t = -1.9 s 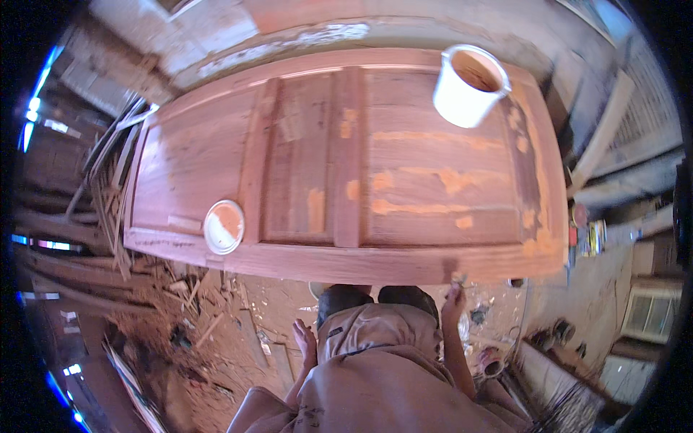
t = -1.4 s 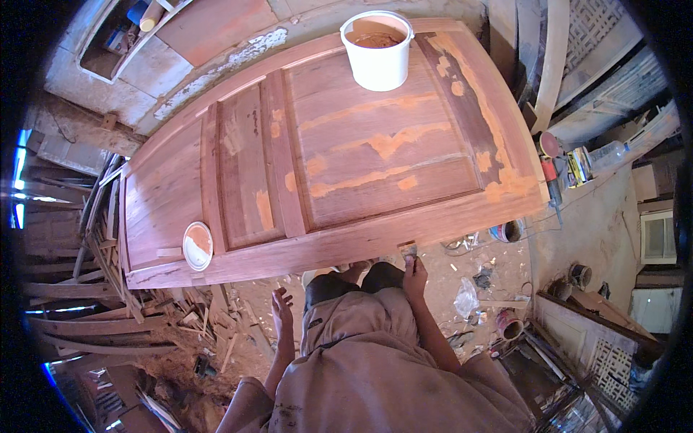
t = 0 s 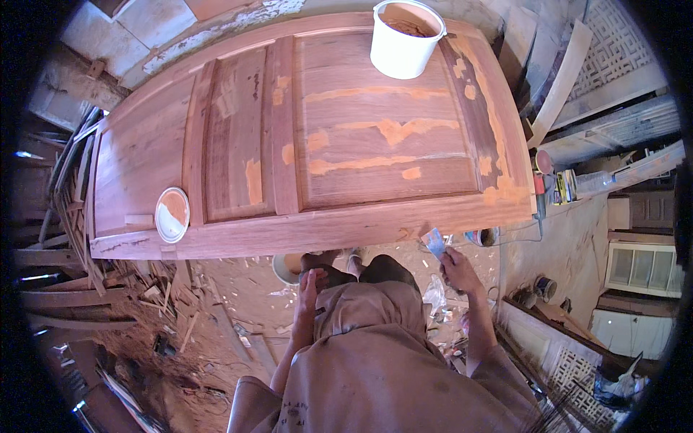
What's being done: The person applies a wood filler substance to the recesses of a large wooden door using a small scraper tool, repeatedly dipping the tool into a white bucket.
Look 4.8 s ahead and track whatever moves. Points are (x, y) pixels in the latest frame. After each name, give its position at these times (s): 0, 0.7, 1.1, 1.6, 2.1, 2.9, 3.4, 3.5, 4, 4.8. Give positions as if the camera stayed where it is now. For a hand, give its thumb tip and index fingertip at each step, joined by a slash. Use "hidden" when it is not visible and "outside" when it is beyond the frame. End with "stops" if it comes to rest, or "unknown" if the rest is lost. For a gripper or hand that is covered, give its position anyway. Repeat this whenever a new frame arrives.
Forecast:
small metal putty scraper: (440, 250) (398, 245) (402, 197) (414, 98) (417, 25) (405, 29) (429, 26) (431, 27) (364, 78) (269, 189)
left hand: (309, 270)/(320, 268) (298, 275)/(310, 273) (271, 271)/(283, 267) (255, 280)/(265, 273) (244, 277)/(256, 273) (249, 278)/(257, 275) (254, 285)/(264, 284) (255, 290)/(266, 289) (210, 288)/(219, 284) (210, 256)/(215, 263)
right hand: (442, 256)/(441, 258) (398, 244)/(409, 242) (407, 194)/(409, 205) (444, 35)/(448, 19) (422, 27)/(419, 30) (410, 29)/(412, 33) (434, 29)/(434, 36) (441, 31)/(439, 38) (367, 77)/(358, 74) (282, 192)/(266, 183)

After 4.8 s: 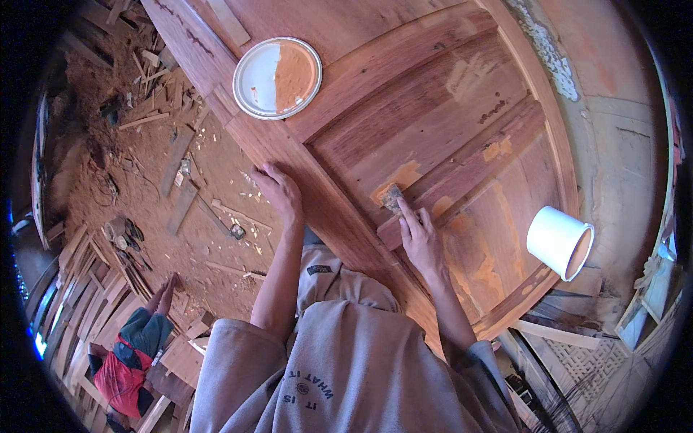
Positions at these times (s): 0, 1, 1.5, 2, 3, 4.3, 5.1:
small metal putty scraper: (397, 204) (421, 195) (428, 202) (397, 195) (401, 211) (414, 192) (427, 191)
right hand: (403, 222)/(403, 198) (426, 212)/(425, 190) (441, 216)/(432, 197) (418, 203)/(392, 194) (406, 230)/(402, 206) (432, 207)/(411, 192) (426, 194)/(428, 178)

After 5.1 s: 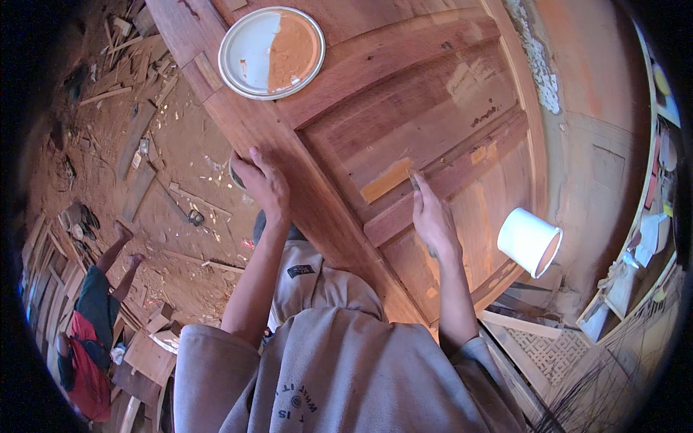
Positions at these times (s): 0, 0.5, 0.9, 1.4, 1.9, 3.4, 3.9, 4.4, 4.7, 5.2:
small metal putty scraper: (417, 189) (399, 204) (373, 217) (389, 211) (396, 199) (430, 185) (411, 204) (429, 228) (442, 202) (424, 170)
right hand: (418, 193)/(419, 177) (400, 203)/(401, 189) (378, 224)/(380, 208) (391, 228)/(392, 203) (397, 216)/(398, 193) (437, 202)/(426, 180) (419, 217)/(411, 197) (429, 225)/(424, 211) (445, 208)/(442, 194) (421, 191)/(426, 168)

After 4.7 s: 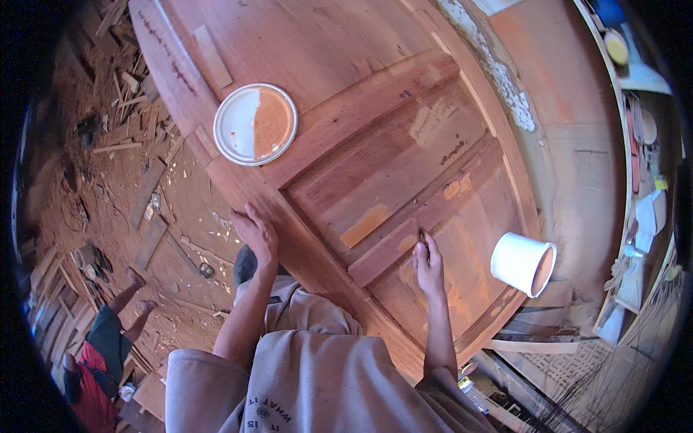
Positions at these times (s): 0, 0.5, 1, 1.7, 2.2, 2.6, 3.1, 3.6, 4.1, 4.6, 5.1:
small metal putty scraper: (420, 240) (399, 213) (398, 204) (416, 223) (415, 220) (408, 217) (413, 206) (413, 224) (410, 221) (428, 208) (407, 219)
right hand: (423, 245)/(420, 232) (399, 233)/(400, 211) (406, 219)/(398, 201) (421, 240)/(415, 221) (422, 229)/(412, 213) (409, 233)/(408, 213) (417, 216)/(411, 199) (416, 237)/(411, 219) (415, 238)/(410, 217) (432, 221)/(424, 207) (406, 231)/(408, 210)

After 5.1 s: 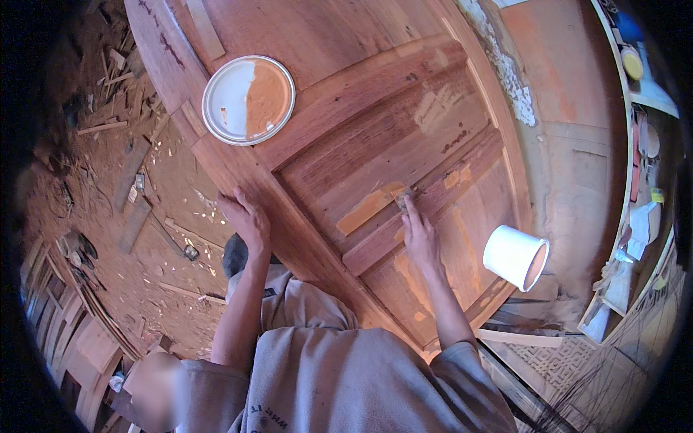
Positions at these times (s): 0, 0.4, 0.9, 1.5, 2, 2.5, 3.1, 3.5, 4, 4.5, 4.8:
small metal putty scraper: (407, 206) (405, 220) (404, 213) (413, 205) (430, 212) (376, 236) (403, 217) (406, 206) (402, 214) (412, 226) (415, 199)
right hand: (406, 218)/(408, 196) (404, 231)/(408, 212) (403, 210)/(403, 199) (415, 220)/(421, 198) (433, 217)/(434, 204) (383, 218)/(377, 222) (413, 200)/(407, 202) (404, 223)/(412, 202) (401, 229)/(406, 209) (410, 239)/(415, 218) (417, 204)/(419, 188)

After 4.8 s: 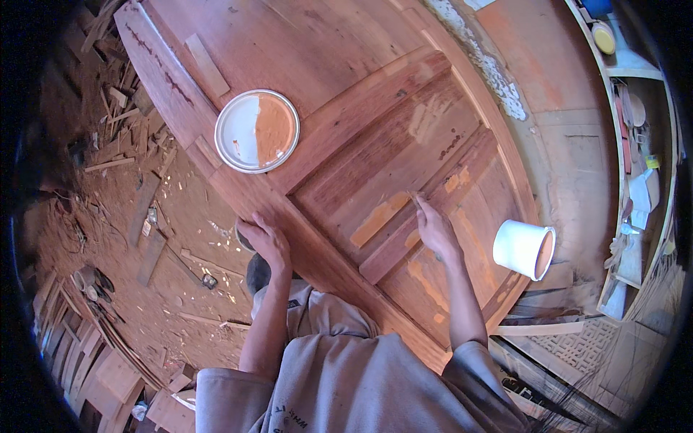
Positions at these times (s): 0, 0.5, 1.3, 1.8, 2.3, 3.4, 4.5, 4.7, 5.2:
small metal putty scraper: (418, 206) (408, 220) (389, 347) (361, 334) (347, 337) (380, 345) (390, 349) (393, 336) (383, 335)
left hand: (255, 213)/(240, 213) (259, 212)/(241, 214) (255, 203)/(245, 211) (232, 171)/(208, 180) (219, 165)/(198, 158) (233, 175)/(214, 192) (238, 183)/(223, 200) stops
right hand: (420, 211)/(420, 196) (408, 220)/(407, 207) (402, 337)/(394, 339) (362, 334)/(355, 334) (347, 338)/(342, 340) (376, 352)/(382, 340) (378, 358)/(393, 345) (385, 340)/(396, 326) (371, 343)/(388, 330)

